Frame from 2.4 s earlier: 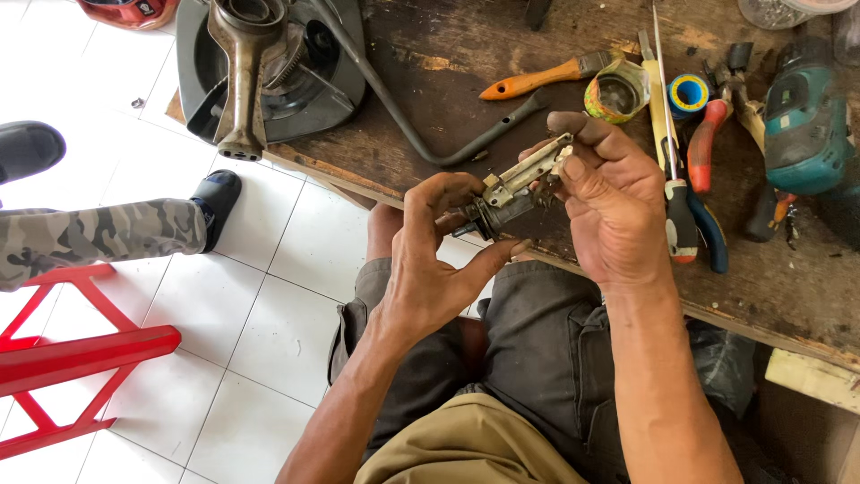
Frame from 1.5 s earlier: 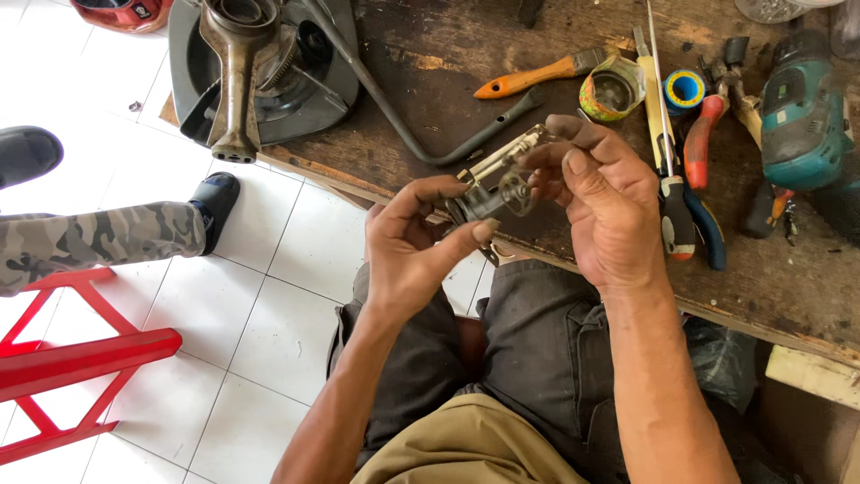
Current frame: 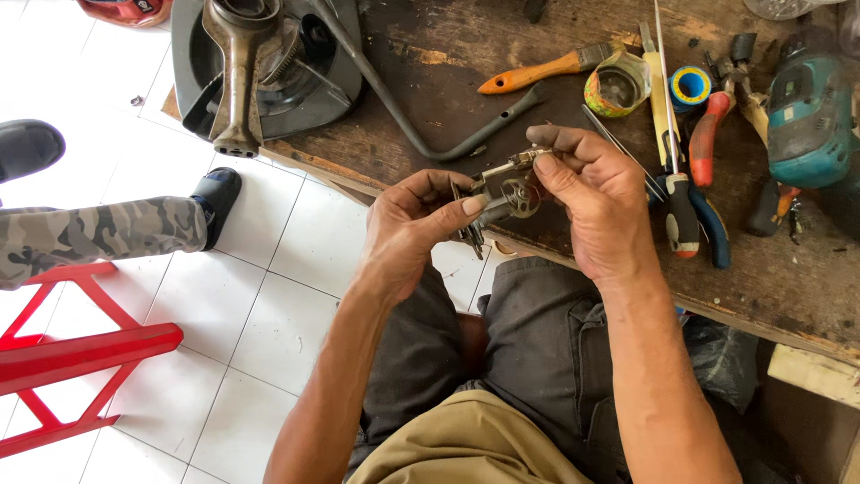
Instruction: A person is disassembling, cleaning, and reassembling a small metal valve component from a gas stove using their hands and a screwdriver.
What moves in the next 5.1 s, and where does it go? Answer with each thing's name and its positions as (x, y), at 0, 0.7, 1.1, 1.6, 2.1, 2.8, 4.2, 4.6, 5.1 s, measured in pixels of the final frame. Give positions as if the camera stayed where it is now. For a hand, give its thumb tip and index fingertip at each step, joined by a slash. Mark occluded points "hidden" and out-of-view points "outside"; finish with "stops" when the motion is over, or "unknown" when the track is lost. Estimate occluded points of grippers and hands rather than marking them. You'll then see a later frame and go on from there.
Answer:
dark metal gas valve body: (497, 206) (487, 189) (486, 186) (484, 195) (484, 194) (485, 197) (473, 201) stops
pale metal igniter bracket: (512, 165) (516, 156) (515, 161) (518, 168) (516, 169) (513, 173) (518, 202) (508, 199) (499, 206)
left hand: (478, 205)/(473, 188) (489, 206)/(475, 168) (490, 205)/(469, 148) (494, 209)/(477, 153) (494, 209)/(479, 157) (493, 214)/(487, 173) (497, 222)/(482, 175) (494, 220)/(484, 170) (488, 224)/(485, 171)
right hand: (538, 160)/(532, 135) (549, 154)/(547, 130) (544, 165)/(545, 137) (549, 139)/(549, 137) (543, 164)/(543, 152) (534, 164)/(532, 150) (530, 221)/(542, 208) (501, 221)/(518, 212) (494, 239)/(506, 229)

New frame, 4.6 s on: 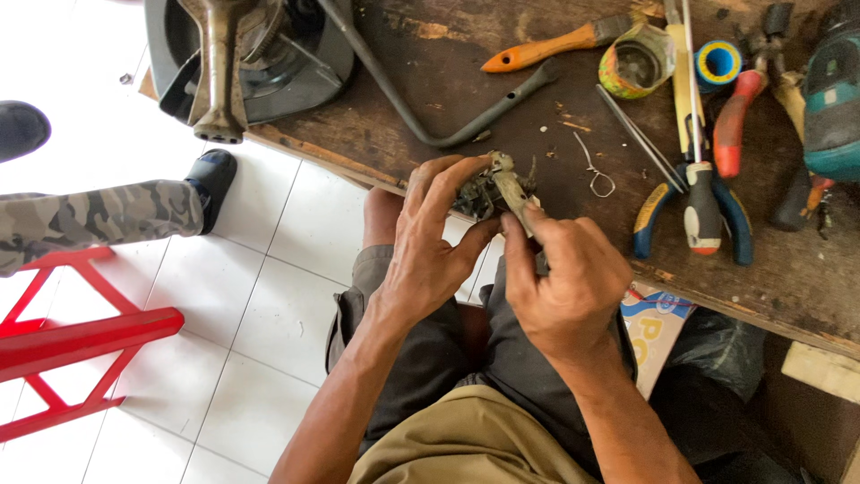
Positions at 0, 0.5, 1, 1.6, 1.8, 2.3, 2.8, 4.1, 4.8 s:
dark metal gas valve body: (480, 194) (478, 195) (480, 192) (442, 157) (434, 153) (435, 155) (449, 172) (454, 158) (456, 160)
pale metal igniter bracket: (515, 194) (505, 201) (512, 198) (565, 155) (562, 143) hidden hidden hidden hidden
left hand: (499, 214)/(489, 160) (492, 219)/(490, 162) (502, 215)/(483, 156) (441, 174)/(412, 121) (432, 173)/(403, 121) (435, 180)/(402, 124) (432, 181)/(422, 131) (451, 170)/(454, 125) (454, 171)/(454, 124)
right hand: (507, 218)/(526, 208) (498, 237)/(512, 227) (526, 228)/(528, 213) (605, 168)/(601, 152) (601, 147)/(601, 140) (486, 147)/(489, 138) (484, 144)/(492, 135) (475, 156)/(460, 135) (469, 150)/(482, 147)

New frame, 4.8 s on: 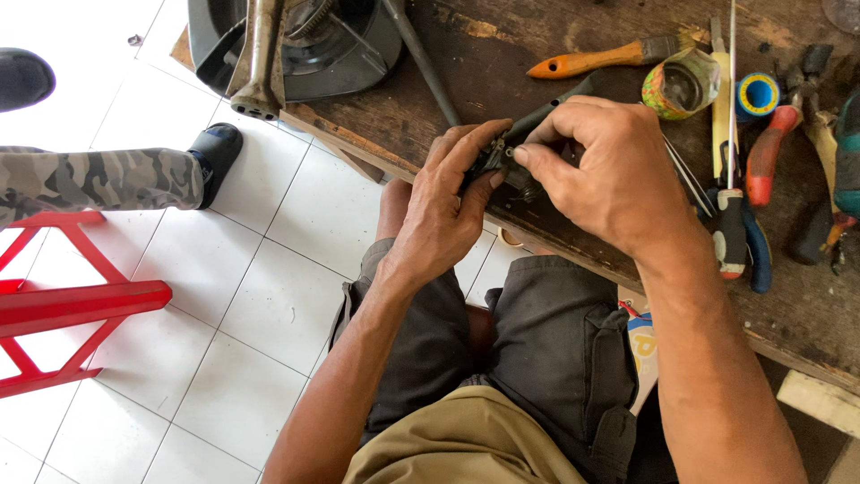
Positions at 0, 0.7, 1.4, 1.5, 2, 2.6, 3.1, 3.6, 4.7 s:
pale metal igniter bracket: hidden hidden hidden hidden hidden (585, 150) (610, 155) (620, 150) (534, 158)
left hand: (499, 172)/(506, 125) (497, 166)/(502, 121) (495, 167)/(501, 120) (496, 167)/(502, 120) (496, 168)/(502, 119) (490, 169)/(492, 118) (484, 157)/(488, 112) (492, 175)/(497, 124) (489, 170)/(496, 123)
right hand: (519, 152)/(532, 151) (520, 140)/(519, 145) (519, 145)/(517, 146) (541, 131)/(536, 133) (522, 140)/(519, 139) (590, 122)/(581, 114) (616, 186)/(636, 150) (605, 182)/(639, 145) (533, 191)/(547, 146)

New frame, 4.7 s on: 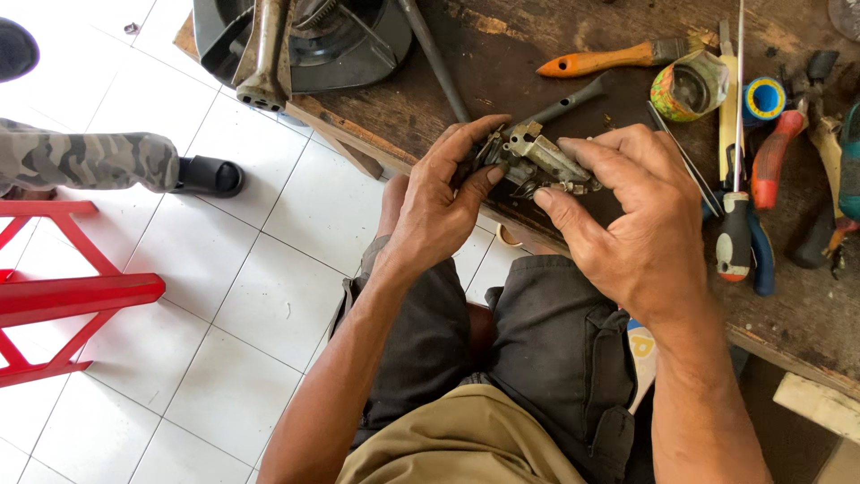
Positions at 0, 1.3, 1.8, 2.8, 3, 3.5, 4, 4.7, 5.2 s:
dark metal gas valve body: (513, 165) (512, 166) (510, 165) (512, 182) (513, 183) (513, 186) (509, 186) (505, 177) (517, 187)
pale metal igniter bracket: (547, 156) (544, 164) (543, 166) (549, 180) (551, 182) (552, 183) (544, 180) stops
left hand: (499, 167)/(507, 120) (502, 169)/(508, 121) (507, 166)/(510, 118) (502, 179)/(510, 134) (505, 179)/(510, 135) (502, 182)/(512, 139) (502, 181)/(508, 139) (501, 178)/(505, 134) (504, 182)/(521, 141)
right hand: (544, 189)/(560, 144) (535, 192)/(550, 149) (530, 191)/(539, 153) (548, 215)/(562, 164) (546, 217)/(561, 168) (560, 221)/(567, 165) (566, 214)/(560, 158) (536, 219)/(552, 167) (534, 211)/(546, 174)

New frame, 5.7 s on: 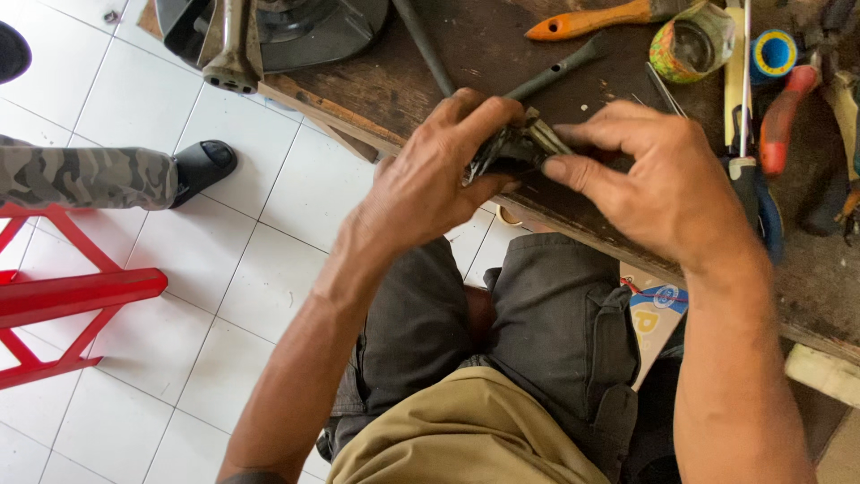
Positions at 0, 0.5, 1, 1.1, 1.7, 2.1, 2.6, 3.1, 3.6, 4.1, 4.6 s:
dark metal gas valve body: (504, 151) (506, 124) (492, 91) (490, 87) (489, 95) (517, 130) (556, 190) (575, 197) (549, 150) (568, 159) (547, 130)
pale metal igniter bracket: (543, 134) (550, 103) (512, 37) (508, 32) (513, 40) (537, 73) (594, 116) (585, 151) (586, 75) (629, 149) (596, 124)
left hand: (513, 180)/(521, 118) (497, 141)/(509, 104) (493, 98)/(474, 70) (492, 95)/(470, 70) (499, 107)/(470, 85) (523, 149)/(494, 113) (553, 207)/(531, 159) (563, 217)/(544, 153) (548, 146)/(537, 131) (564, 176)/(576, 139) (541, 145)/(558, 116)
right hand: (546, 165)/(546, 132) (638, 106)/(630, 86) (587, 138)/(581, 129) (586, 140)/(580, 130) (594, 144)/(587, 139) (598, 148)/(591, 139) (599, 147)/(591, 138) (669, 228)/(661, 221) (532, 342)/(522, 333) (580, 301)/(578, 287) (577, 131)/(599, 103)

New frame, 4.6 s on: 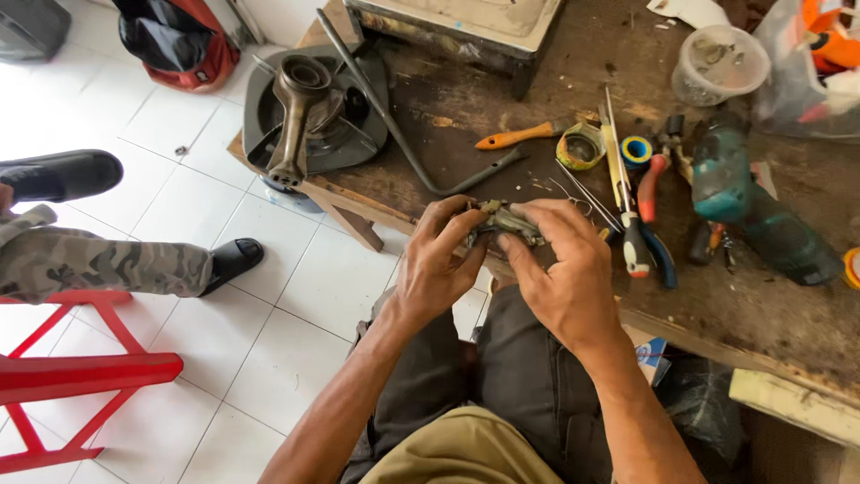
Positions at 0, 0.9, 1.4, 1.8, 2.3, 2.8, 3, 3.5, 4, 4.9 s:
dark metal gas valve body: (484, 230) (477, 223) (481, 231) (470, 235) (475, 233) (474, 230) (471, 230) stops
pale metal igniter bracket: (515, 223) (502, 219) (501, 221) (486, 234) (492, 233) (503, 240) (498, 243) stops
small yellow-green cut can: (580, 147) (580, 147) (580, 147) (580, 147) (580, 147) (580, 147) (580, 147) (582, 127) (588, 138) (526, 165)
left hand: (484, 240)/(487, 220) (486, 235)/(474, 206) (490, 237)/(480, 202) (470, 252)/(465, 218) (474, 247)/(469, 218) (471, 248)/(466, 218) (464, 248)/(460, 219) stops
right hand: (499, 231)/(509, 211) (501, 245)/(509, 209) (500, 248)/(506, 210) (483, 260)/(489, 222) (488, 258)/(497, 218) (576, 215)/(588, 180) (608, 199)/(612, 169) (592, 157)/(591, 152) (608, 167)/(602, 165) (548, 160)/(537, 179)

